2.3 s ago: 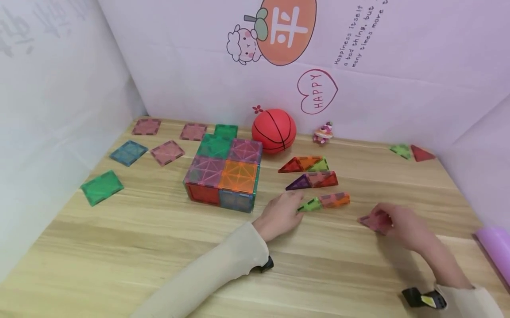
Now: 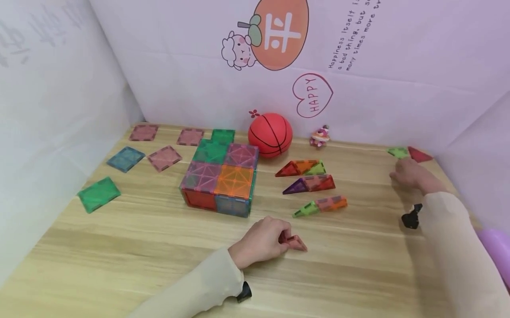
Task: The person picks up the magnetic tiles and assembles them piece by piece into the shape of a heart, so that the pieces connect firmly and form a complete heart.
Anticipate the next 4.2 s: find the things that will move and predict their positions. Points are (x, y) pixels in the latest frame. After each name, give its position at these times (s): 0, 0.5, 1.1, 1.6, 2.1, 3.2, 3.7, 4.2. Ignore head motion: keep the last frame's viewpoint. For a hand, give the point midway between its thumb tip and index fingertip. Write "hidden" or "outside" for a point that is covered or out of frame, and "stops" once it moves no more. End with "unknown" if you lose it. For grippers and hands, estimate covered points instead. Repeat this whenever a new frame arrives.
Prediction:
lime green triangle tile: (399, 153) (399, 160) (398, 177) (386, 198) (340, 244) (324, 234) (315, 240) (316, 241)
right hand: (399, 172) (399, 174) (402, 176) (388, 199) (342, 244) (332, 237) (323, 242) (325, 245)

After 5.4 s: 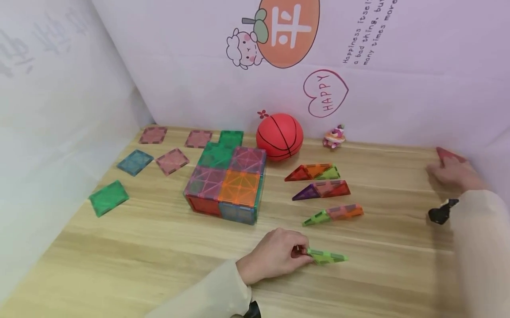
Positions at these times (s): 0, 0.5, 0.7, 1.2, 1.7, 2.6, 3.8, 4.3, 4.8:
pink triangle tile: (300, 252) (300, 251) (300, 249) (301, 250) (300, 250) (298, 250) (294, 257) (294, 257) (289, 263)
lime green triangle tile: (325, 257) (325, 256) (326, 256) (325, 257) (325, 257) (320, 255) (320, 257) (319, 257) (314, 262)
red triangle tile: (448, 155) (438, 180) (433, 192) (420, 223) (367, 252) (342, 263) (344, 266) (344, 267) (338, 273)
green square tile: (108, 198) (108, 198) (108, 198) (108, 198) (108, 198) (108, 198) (111, 196) (121, 211) (174, 240)
left hand: (313, 260) (313, 260) (315, 261) (314, 261) (313, 261) (310, 260) (118, 198) (127, 211) (186, 239)

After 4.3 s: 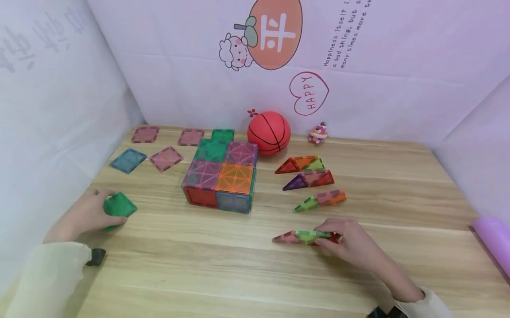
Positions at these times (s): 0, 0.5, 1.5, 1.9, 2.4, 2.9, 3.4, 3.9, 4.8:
pink triangle tile: (287, 238) (282, 244) (284, 249) (283, 252) (284, 253) (284, 253) (283, 252) stops
lime green triangle tile: (309, 237) (304, 242) (301, 248) stops
red triangle tile: (331, 238) (326, 244) (325, 251) (324, 253) (315, 257) (321, 257) (321, 255) stops
green square tile: (119, 207) (176, 227) (271, 232) (272, 228) stops
green-pink-orange strip of triangle tiles: (321, 200) (321, 200) (321, 200) (321, 200) (321, 200) (318, 203) (297, 215) stops
left hand: (125, 206) (187, 226) (285, 232) (285, 230) stops
right hand: (318, 240) (314, 246) (310, 253) (310, 254) (314, 241) (325, 206) (298, 219) (317, 233) (314, 254)

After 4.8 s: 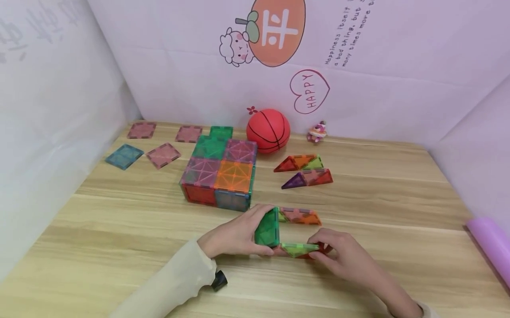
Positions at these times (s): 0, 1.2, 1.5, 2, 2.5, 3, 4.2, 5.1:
pink triangle tile: (279, 251) (305, 259) hidden hidden hidden hidden hidden hidden
lime green triangle tile: (298, 250) (320, 237) (323, 236) (311, 228) (304, 222) (302, 222) (298, 216) (298, 216)
red triangle tile: (316, 253) (326, 229) (330, 227) (303, 217) (284, 214) (284, 213) (277, 212) (276, 212)
green square tile: (268, 228) (279, 253) (283, 255) (297, 260) (316, 255) (319, 253) (323, 245) (322, 240)
green-pink-orange strip of triangle tiles: (297, 216) (290, 214) (291, 212) (285, 219) (298, 256) (294, 244) (288, 251) (288, 251)
left hand: (281, 227) (292, 216) (294, 224) (290, 240) (306, 255) (294, 242) (217, 212) (171, 150)
right hand: (312, 254) (298, 252) (307, 259) (312, 256) (324, 241) (311, 247) (319, 248) (317, 238)

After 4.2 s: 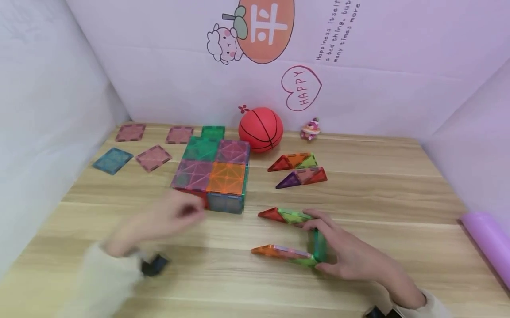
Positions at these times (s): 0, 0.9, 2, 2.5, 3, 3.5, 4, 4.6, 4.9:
pink square tile: (153, 158) (156, 155) (301, 235) (293, 229) (295, 230) stops
blue square tile: (112, 160) (112, 160) (112, 160) (112, 160) (119, 158) (124, 161) (140, 195) (257, 226) (266, 231)
left hand: (209, 216) (161, 153) (314, 233) (215, 174) (125, 149) (130, 158) (154, 190) (270, 223) (278, 227)
right hand: (315, 249) (314, 238) (315, 237) (312, 235) (315, 236) stops

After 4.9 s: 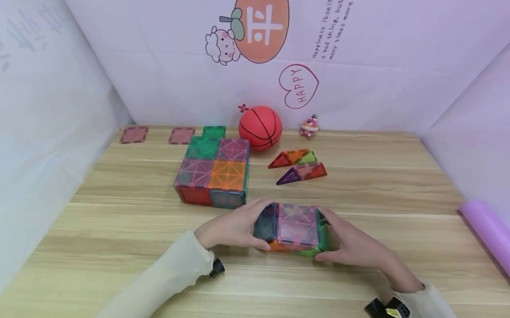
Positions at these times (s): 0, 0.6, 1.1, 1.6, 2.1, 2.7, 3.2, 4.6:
red triangle tile: (271, 215) (268, 226) (265, 236) (262, 217) hidden hidden hidden hidden
green square tile: (323, 231) (328, 248) (323, 243) (299, 259) (252, 270) (198, 247) (178, 215) (152, 202)
green-pink-orange strip of triangle tiles: (292, 248) (295, 242) (288, 221) (288, 224) (265, 235) (229, 233) (209, 213) (177, 211)
pink square tile: (298, 224) (300, 218) (294, 226) (288, 234) (281, 243) (235, 258) (207, 236) (168, 232)
blue square tile: (266, 224) (264, 219) (253, 212) (263, 199) (276, 209) (257, 224) (237, 218) (202, 229)
multicolored magnetic tile box: (213, 170) (213, 170) (213, 170) (213, 170) (213, 170) (213, 170) (213, 170) (204, 175)
left hand: (279, 222) (280, 215) (269, 208) (285, 237) (260, 239) (205, 236) (182, 205) (164, 181)
right hand: (317, 230) (320, 229) (314, 231) (310, 248) (295, 223) (262, 224) (242, 215) (226, 226)

